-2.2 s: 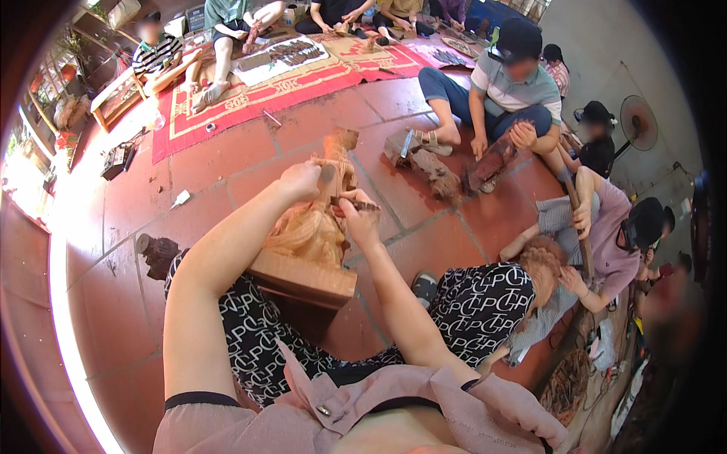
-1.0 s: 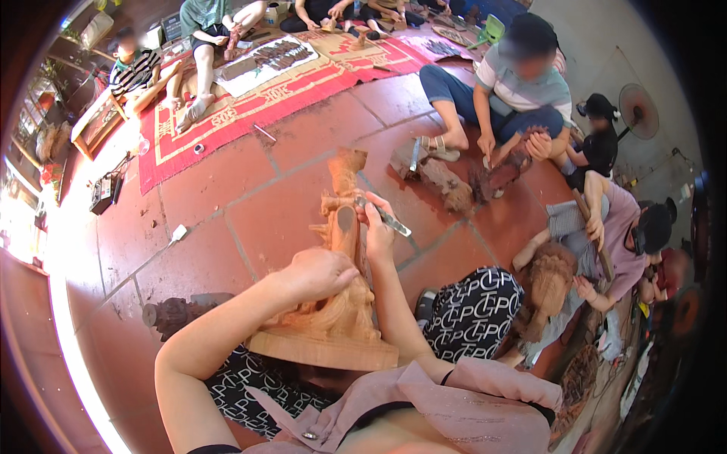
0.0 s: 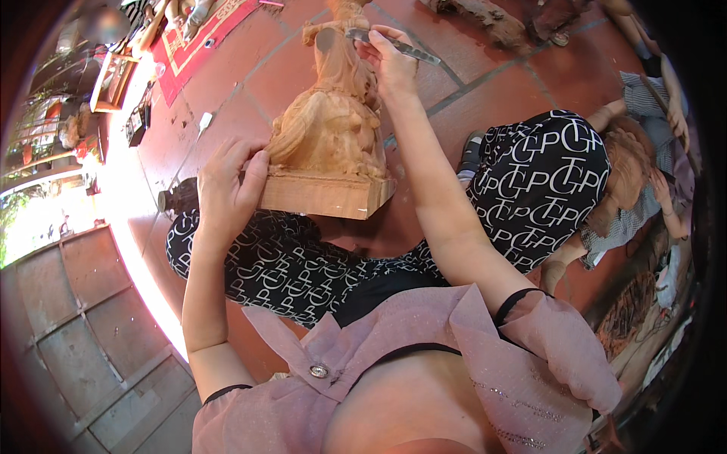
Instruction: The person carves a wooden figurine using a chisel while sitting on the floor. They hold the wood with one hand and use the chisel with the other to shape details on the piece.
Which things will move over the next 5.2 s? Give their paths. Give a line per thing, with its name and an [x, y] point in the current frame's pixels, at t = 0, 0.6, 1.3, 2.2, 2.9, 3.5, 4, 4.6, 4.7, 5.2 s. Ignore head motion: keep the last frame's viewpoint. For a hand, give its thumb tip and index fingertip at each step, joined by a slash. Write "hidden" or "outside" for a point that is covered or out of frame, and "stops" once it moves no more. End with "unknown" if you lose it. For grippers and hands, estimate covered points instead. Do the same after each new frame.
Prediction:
light wooden carved figurine: [333, 125] [307, 122] [303, 110] [304, 108] [304, 108] [299, 112] [300, 109] stops
flat metal chisel: [395, 47] [349, 51] [335, 66] [374, 61] [362, 58] [338, 42] [345, 44] [333, 37] [334, 42] [342, 40]
left hand: [261, 158]/[262, 151] [228, 160]/[230, 156] [206, 140]/[212, 150] [297, 86]/[288, 90] [290, 69]/[274, 90] [292, 69]/[277, 89] [294, 71]/[280, 90] [295, 71]/[284, 83] stops
right hand: [376, 33]/[379, 30] [329, 40]/[331, 34] [313, 60]/[312, 53] [358, 49]/[356, 48] [345, 52]/[342, 46] [319, 41]/[318, 36] [325, 45]/[325, 38] [314, 37]/[310, 31] [315, 43]/[310, 38] [320, 42]/[318, 36]

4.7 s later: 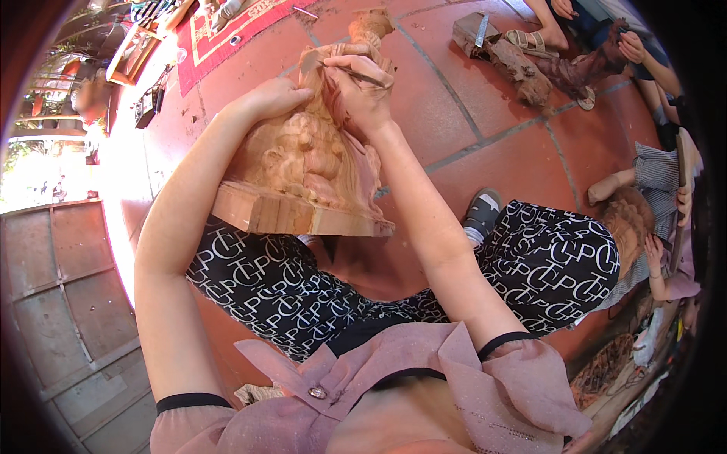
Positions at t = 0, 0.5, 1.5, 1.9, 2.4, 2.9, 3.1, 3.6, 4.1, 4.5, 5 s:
flat metal chisel: [356, 74] [364, 72] [374, 92] [360, 84] [369, 87] [351, 83] [344, 90] [364, 83] [338, 80] [370, 68] [352, 65]
right hand: [336, 70]/[332, 64] [341, 70]/[340, 63] [355, 86]/[354, 79] [344, 79]/[340, 73] [346, 82]/[345, 80] [335, 79]/[335, 73] [330, 85]/[329, 80] [344, 77]/[344, 72] [323, 78]/[324, 74] [347, 63]/[343, 62] [332, 67]/[335, 67]

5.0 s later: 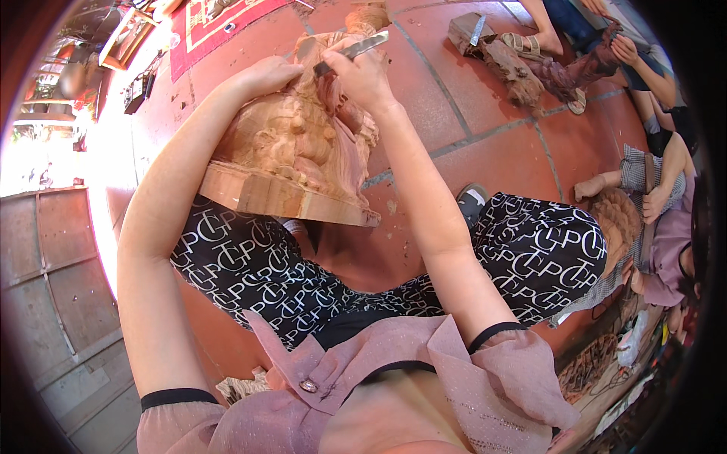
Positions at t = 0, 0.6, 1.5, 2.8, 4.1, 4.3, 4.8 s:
flat metal chisel: [351, 52] [365, 50] [361, 72] [371, 59] [374, 84] [370, 81] [361, 82]
right hand: [331, 53]/[334, 53] [341, 46]/[339, 45] [336, 67]/[335, 64] [349, 53]/[344, 48] [357, 71]/[359, 66] [354, 68]/[352, 63] [350, 71]/[346, 66]

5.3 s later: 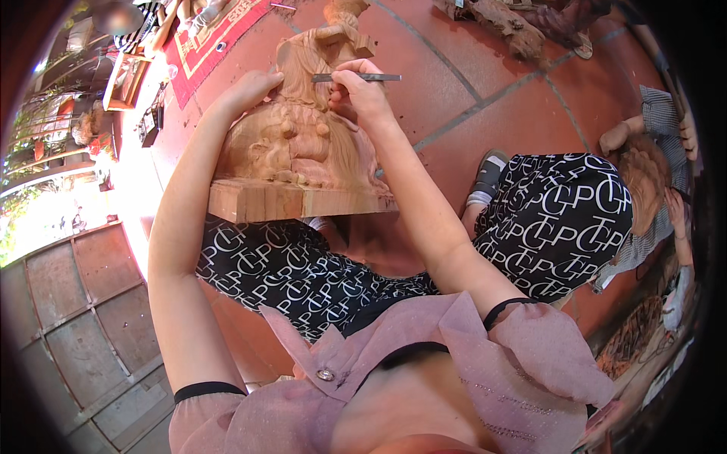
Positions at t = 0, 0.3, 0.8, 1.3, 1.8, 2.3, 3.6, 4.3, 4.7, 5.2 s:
flat metal chisel: [357, 77] [349, 75] [347, 84] [350, 81] [349, 77] [341, 67] [343, 71] [357, 78] [342, 80] [343, 87]
right hand: [336, 72]/[342, 70] [332, 70]/[335, 68] [331, 78]/[334, 76] [330, 72]/[335, 70] [330, 69]/[334, 67] [322, 63]/[330, 62] [322, 63]/[332, 63] [342, 73]/[340, 76] [324, 79]/[326, 73] [322, 87]/[319, 83]

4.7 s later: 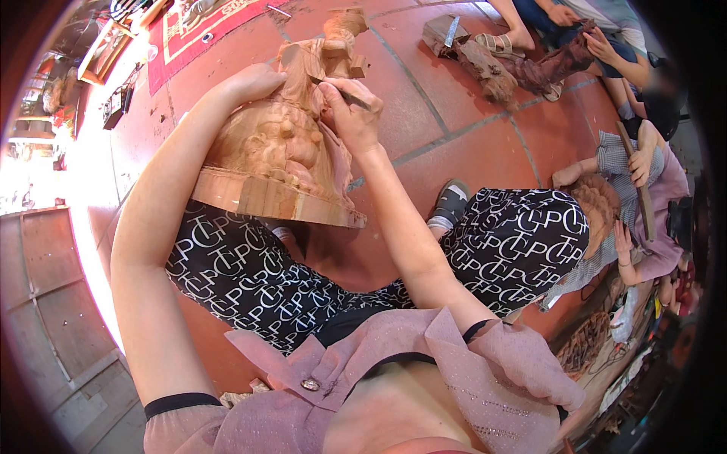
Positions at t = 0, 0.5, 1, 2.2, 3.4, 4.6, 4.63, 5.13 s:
flat metal chisel: [342, 93] [340, 100] [341, 93] [343, 86] [335, 89] [344, 83] [349, 86] [352, 78]
left hand: [287, 77]/[267, 94] [285, 76]/[269, 92] [286, 75]/[269, 91] [287, 77]/[271, 96] [280, 83]/[264, 98] [278, 84]/[261, 102] [277, 84]/[260, 101] [271, 83]/[256, 101]
right hand: [326, 88]/[328, 82] [321, 95]/[318, 91] [328, 91]/[324, 80] [327, 82]/[325, 75] [322, 86]/[318, 81] [331, 79]/[330, 76] [333, 81]/[331, 78] [338, 76]/[337, 69]

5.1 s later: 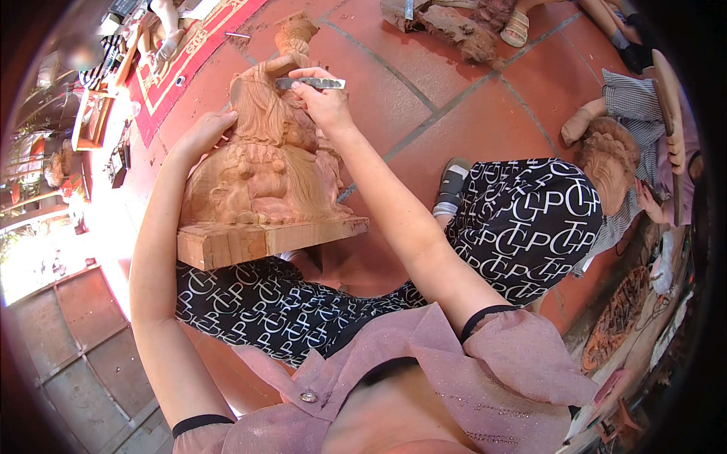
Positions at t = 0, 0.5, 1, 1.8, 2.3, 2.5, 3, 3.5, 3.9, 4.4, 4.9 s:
flat metal chisel: [310, 83] [324, 71] [302, 82] [304, 89] [301, 112] [305, 92] [311, 108] [289, 139] [286, 116] [291, 101] [284, 111]
right hand: [294, 86]/[291, 79] [307, 69]/[304, 67] [286, 84]/[281, 78] [290, 94]/[286, 84] [286, 113]/[281, 106] [287, 94]/[284, 86] [299, 107]/[296, 99] [275, 134]/[267, 126] [273, 116]/[269, 106] [278, 105]/[276, 100] [271, 112]/[267, 107]

